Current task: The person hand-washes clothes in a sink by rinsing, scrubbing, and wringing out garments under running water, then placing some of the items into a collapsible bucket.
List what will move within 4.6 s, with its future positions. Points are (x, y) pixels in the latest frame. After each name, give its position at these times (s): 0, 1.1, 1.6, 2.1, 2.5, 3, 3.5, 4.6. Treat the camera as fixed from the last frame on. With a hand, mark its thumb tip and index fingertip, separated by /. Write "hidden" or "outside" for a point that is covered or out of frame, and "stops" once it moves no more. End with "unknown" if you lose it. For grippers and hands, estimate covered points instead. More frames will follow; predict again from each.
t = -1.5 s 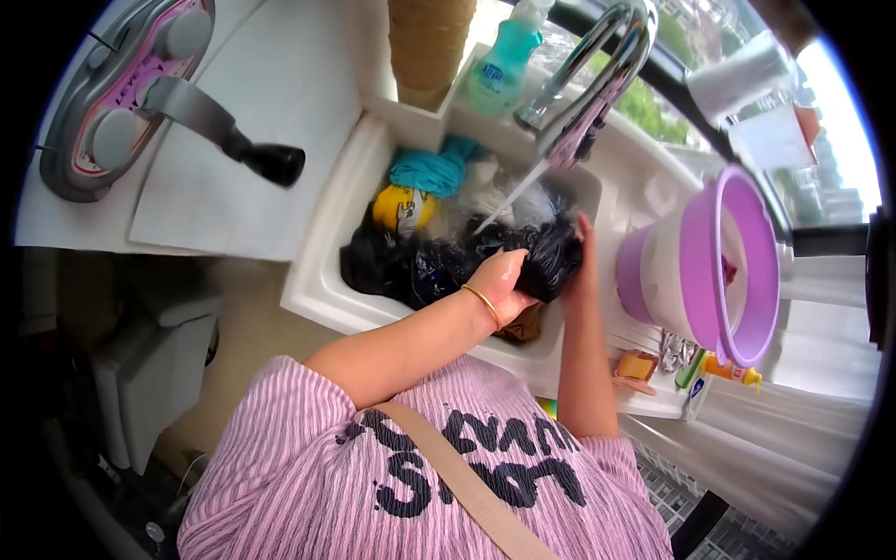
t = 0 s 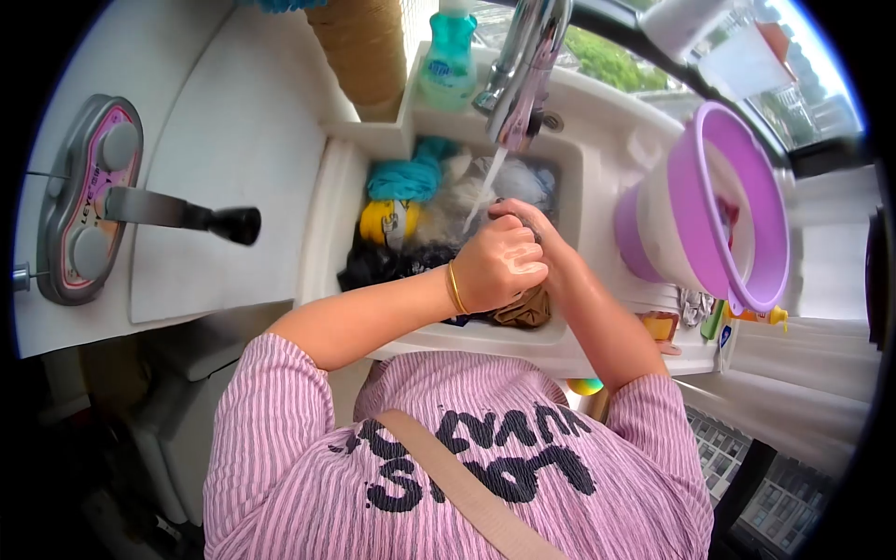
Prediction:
black garment: (515, 235) (807, 212) (735, 223) stops
white garment with a print: (465, 193) (465, 193) (465, 193) (461, 223) (515, 207) (481, 202) (469, 187) (473, 244)
left hand: (528, 281)/(526, 276) (459, 143)/(459, 149) (505, 118)/(511, 119) (452, 241)/(443, 237) (486, 220)/(482, 186) (440, 166)/(432, 177) (403, 116)/(410, 126) (447, 230)/(453, 219)
right hand: (501, 202)/(499, 214) (827, 200)/(829, 194) (542, 204)/(541, 196) (476, 269)/(480, 267) (545, 181)/(534, 174) (543, 197)/(546, 185) (539, 217)/(537, 210) (492, 249)/(495, 243)

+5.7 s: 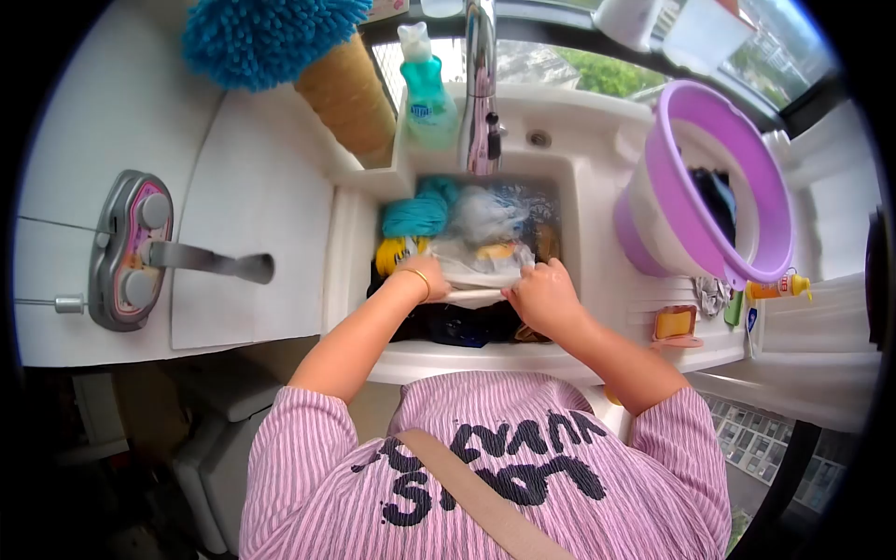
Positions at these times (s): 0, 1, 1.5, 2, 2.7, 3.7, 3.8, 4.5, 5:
white garment with a print: (479, 269) (475, 242) (469, 277) (481, 216) (469, 262) (506, 254) (499, 259) (498, 252) (504, 293)
left hand: (440, 292)/(427, 283) (461, 275)/(452, 230) (455, 292)/(452, 269) (438, 199)/(436, 177) (454, 258)/(435, 244) (478, 261)/(501, 262) (468, 257)/(500, 261) (515, 276)/(516, 273) (527, 325)/(531, 313)
right hand: (504, 294)/(525, 299) (497, 246)/(498, 230) (485, 277)/(482, 267) (547, 179)/(529, 171) (491, 256)/(492, 247) (526, 222)/(511, 212) (509, 230)/(507, 217) (481, 211)/(476, 235) (473, 286)/(481, 287)

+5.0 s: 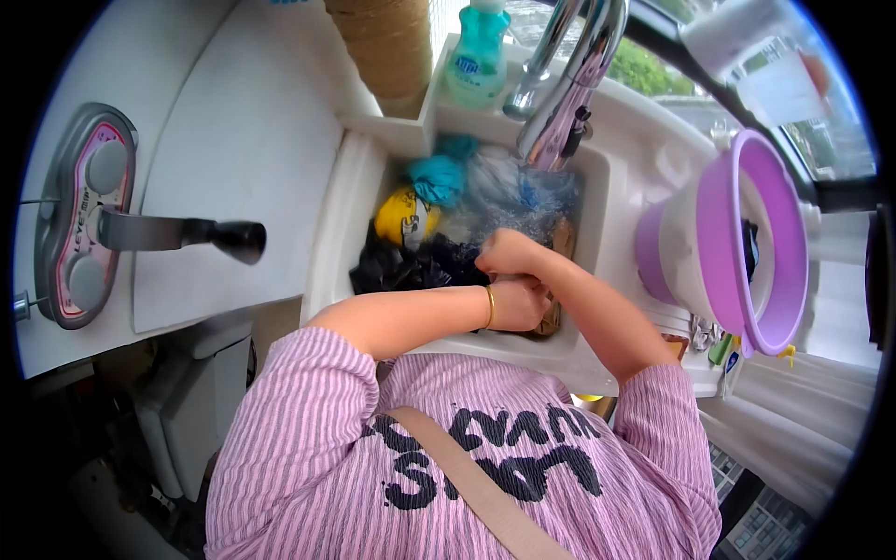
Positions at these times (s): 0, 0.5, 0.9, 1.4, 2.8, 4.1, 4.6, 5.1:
white garment with a print: (512, 277) (514, 275) (768, 215) (758, 247) stops
turquoise garment: (438, 176) (438, 176) (454, 169) (479, 186) (537, 227) (503, 248) (588, 83) (522, 241)
left hand: (529, 315)/(535, 304) (525, 331)/(537, 323) (456, 204)/(461, 177) (465, 146)/(456, 160) (479, 212)/(463, 214) (433, 231)/(452, 217) unknown
right hand: (485, 264)/(491, 267) (496, 268)/(507, 276) (807, 251)/(799, 258) (606, 247)/(613, 234) (602, 202)/(593, 197) (558, 264)/(537, 248) unknown

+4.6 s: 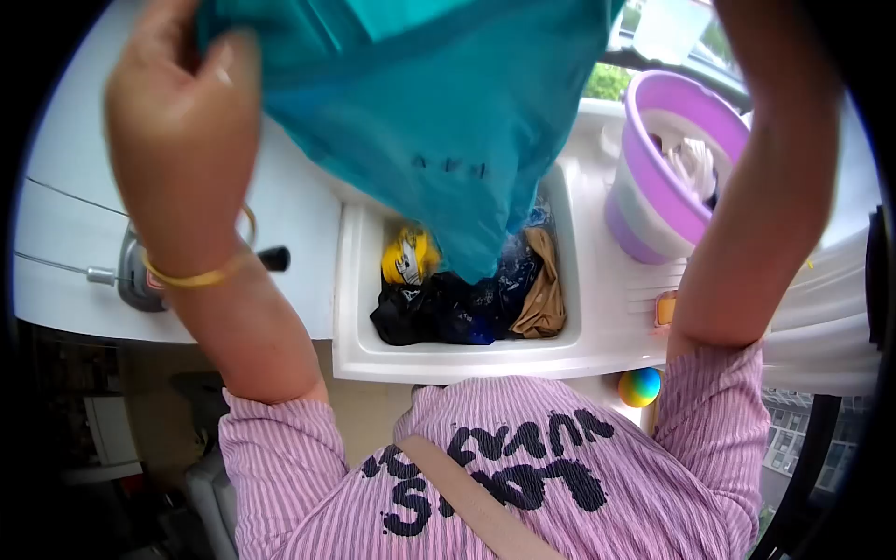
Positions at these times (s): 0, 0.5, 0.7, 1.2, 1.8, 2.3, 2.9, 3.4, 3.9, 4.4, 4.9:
turquoise garment: (434, 112) (481, 270) (473, 267) (432, 256) (486, 254) (483, 261) (477, 257) (454, 270) (438, 291) (485, 245) (465, 256)
left hand: (230, 57)/outside (483, 274)/(480, 263) (446, 252)/(451, 258) (363, 226)/(378, 221) (443, 286)/(438, 272) (413, 297)/(403, 295) (407, 242)/(392, 239) (442, 300)/(434, 278) (438, 295)/(430, 292) (430, 265)/(433, 256) (408, 274)/(419, 263)
right hand: outside (479, 254)/(467, 236) (502, 239)/(497, 221) (514, 237)/(516, 238) (544, 213)/(548, 202) (497, 285)/(496, 279) (524, 287)/(521, 282) (474, 301)/(469, 262) (477, 292)/(482, 291) (470, 278)/(461, 272) (506, 263)/(506, 241)

